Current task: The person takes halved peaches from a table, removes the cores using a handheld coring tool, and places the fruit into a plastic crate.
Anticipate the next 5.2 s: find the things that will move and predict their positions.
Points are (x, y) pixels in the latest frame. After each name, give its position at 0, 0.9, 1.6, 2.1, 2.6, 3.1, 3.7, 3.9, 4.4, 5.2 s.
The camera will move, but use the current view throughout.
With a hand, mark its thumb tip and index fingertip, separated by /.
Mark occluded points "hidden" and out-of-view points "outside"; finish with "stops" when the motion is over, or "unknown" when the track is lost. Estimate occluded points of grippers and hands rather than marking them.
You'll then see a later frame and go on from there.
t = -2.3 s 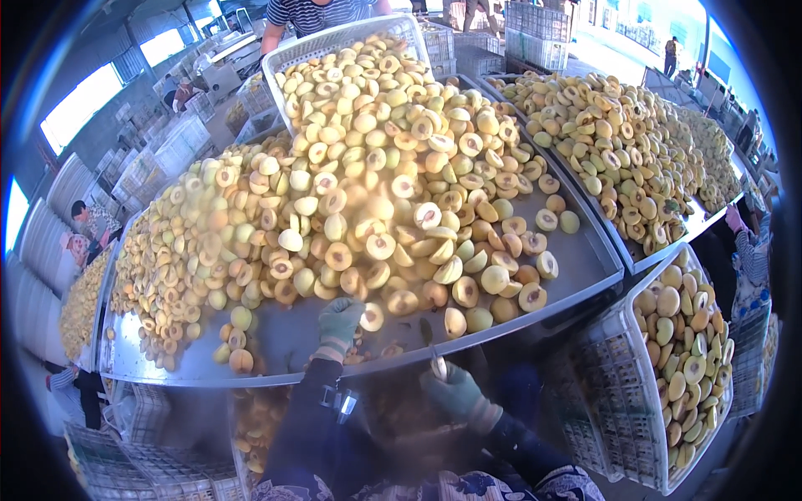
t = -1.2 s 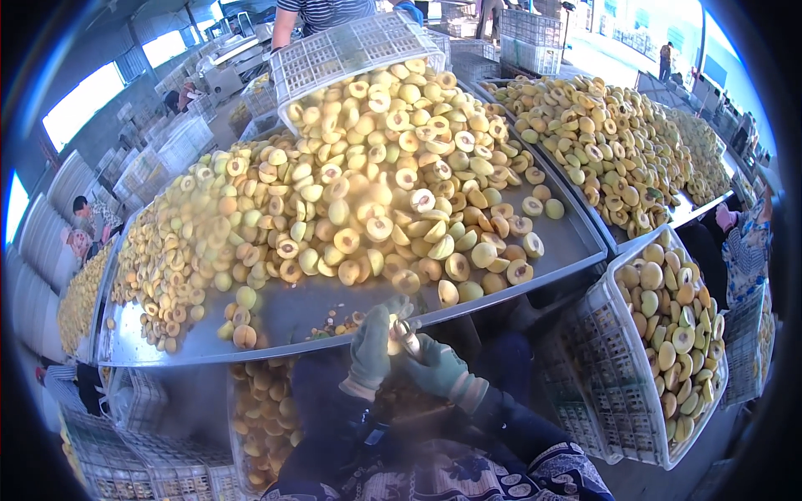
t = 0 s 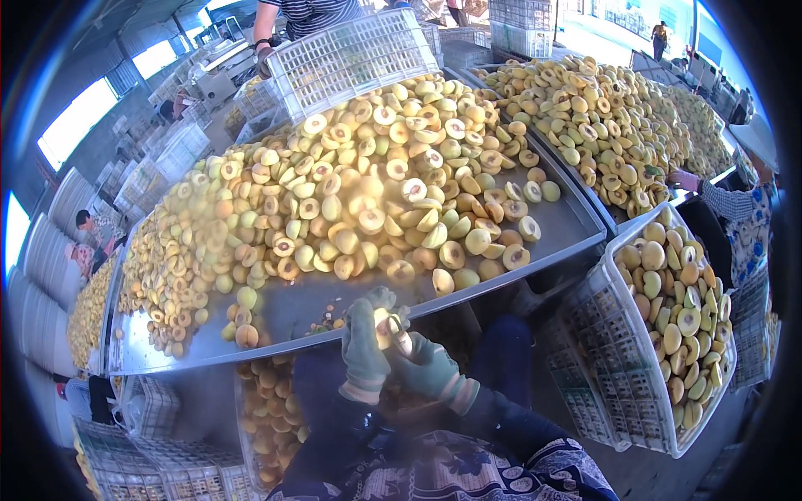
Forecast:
metal coring tool: (400, 337) (400, 352) (420, 342) (443, 290) (404, 320) (404, 334) (405, 348) (398, 349) (407, 350) (410, 344)
yellow peach half: (383, 328) (397, 339) hidden hidden hidden hidden hidden hidden hidden hidden
yellow peach half: (401, 272) (401, 272) hidden hidden (389, 318) (391, 329) (400, 329) (401, 328) hidden hidden
left hand: (358, 305)/(379, 294) (384, 313)/(391, 307) (372, 289)/(361, 267) (415, 291)/(416, 287) (364, 297)/(384, 280) (380, 306)/(396, 298) (384, 306)/(403, 306) (387, 307)/(400, 302) (277, 350)/(261, 339) (349, 290)/(345, 276)
right hand: (388, 347)/(387, 348) (402, 375)/(402, 390) (410, 356)/(408, 359) (427, 304)/(423, 304) (396, 331)/(393, 327) (396, 349)/(394, 345) (402, 365)/(397, 371) (412, 368)/(415, 375) (403, 372)/(402, 380) (397, 361)/(397, 361)

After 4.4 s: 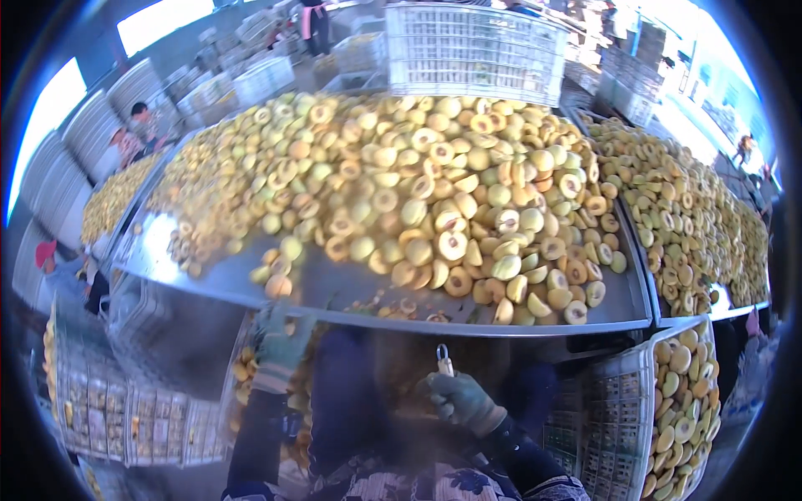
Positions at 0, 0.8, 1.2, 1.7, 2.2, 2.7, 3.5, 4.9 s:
metal coring tool: (445, 363) (448, 358) (438, 334) (442, 357) (442, 372) (430, 369) (451, 369) (447, 365)
yellow peach half: hidden (398, 281) (424, 317) (437, 339) (444, 346) (379, 347) hidden hidden
yellow peach half: hidden hidden (421, 276) (421, 276) (421, 276) (421, 276) (412, 244) (450, 338)
left hand: (313, 316)/(300, 299) (406, 282)/(406, 266) (401, 293)/(432, 288) (422, 314)/(445, 313) (432, 329)/(448, 320) (393, 338)/(381, 322) (429, 261)/(407, 246) (435, 318)/(453, 314)
right hand: (432, 383)/(427, 390) (431, 371)/(429, 370) (428, 347)/(423, 336) (432, 379)/(424, 369) (434, 394)/(430, 402) (441, 392)/(424, 404) (435, 382)/(432, 378) (441, 385)/(428, 396)

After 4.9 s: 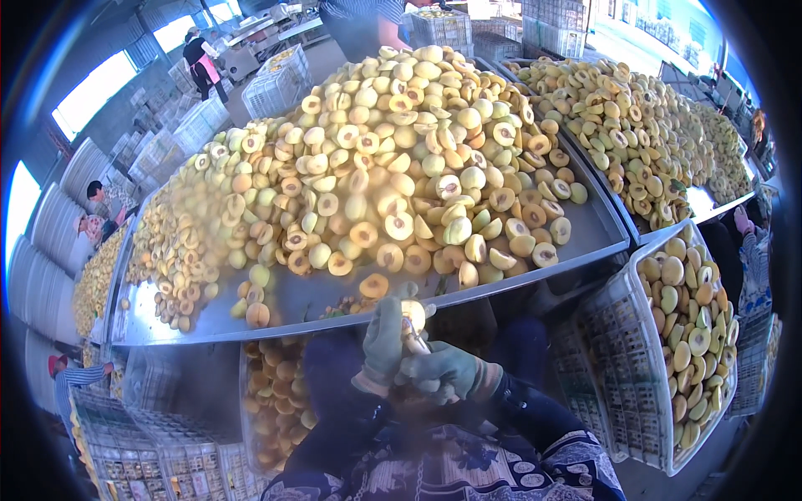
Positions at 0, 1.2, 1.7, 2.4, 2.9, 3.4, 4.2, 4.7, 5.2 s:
metal coring tool: (415, 342) (414, 330) (409, 334) (403, 351) (412, 358) (417, 339) (405, 317) (431, 333) (423, 338)
yellow peach half: (373, 286) (377, 288) (402, 314) (400, 330) (319, 343) hidden hidden hidden hidden
yellow peach half: (340, 263) (340, 263) (340, 263) (340, 263) (340, 263) (356, 276) (387, 300) (412, 312) (419, 325)
left hand: (393, 300)/(412, 292) (383, 283)/(385, 281) (379, 297)/(399, 286) (379, 315)/(392, 295) (309, 317)/(327, 323) (332, 264)/(318, 256) (379, 295)/(379, 288) (388, 287)/(415, 285) (394, 300)/(420, 293)
right hand: (414, 362)/(405, 376) (405, 340)/(399, 349) (398, 353)/(395, 329) (402, 377)/(395, 381) (415, 382)/(408, 387) (401, 354)/(401, 356) (392, 332)/(389, 316) (421, 337)/(411, 335) (416, 363)/(410, 329)

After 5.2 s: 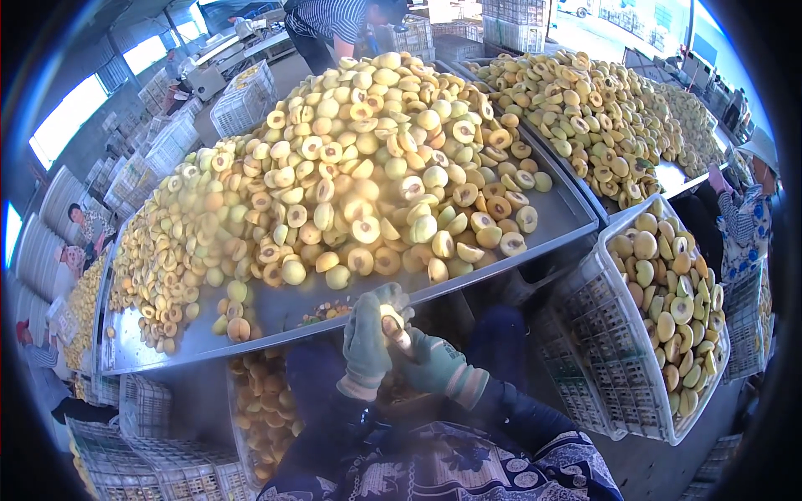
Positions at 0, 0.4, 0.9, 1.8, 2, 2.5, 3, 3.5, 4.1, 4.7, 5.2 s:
metal coring tool: (397, 334) (390, 354) (376, 359) (378, 333) (362, 321) (378, 337) (384, 346) (381, 349) (386, 362) (375, 383) (348, 380)
yellow peach half: (293, 272) (293, 272) (293, 272) (304, 286) (338, 309) (358, 332) (364, 336) (371, 336) (370, 346) (359, 371) (333, 364)
left hand: (364, 300)/(390, 291) (364, 311)/(384, 304) (292, 336)/(294, 330) (300, 288)/(307, 274) (317, 299)/(339, 282) (342, 315)/(363, 298) (340, 317)/(365, 309) (355, 314)/(371, 311) (356, 327)/(369, 320) (348, 346)/(367, 343) (316, 341)/(327, 332)
right hand: (393, 360)/(384, 327) (387, 378)/(383, 386) (386, 385)/(388, 393) (367, 347)/(365, 346) (358, 324)/(349, 330) (369, 354)/(360, 338) (371, 382)/(365, 358) (379, 362)/(373, 362) (379, 391)/(376, 391) (379, 406)/(379, 414) (363, 395)/(353, 409)

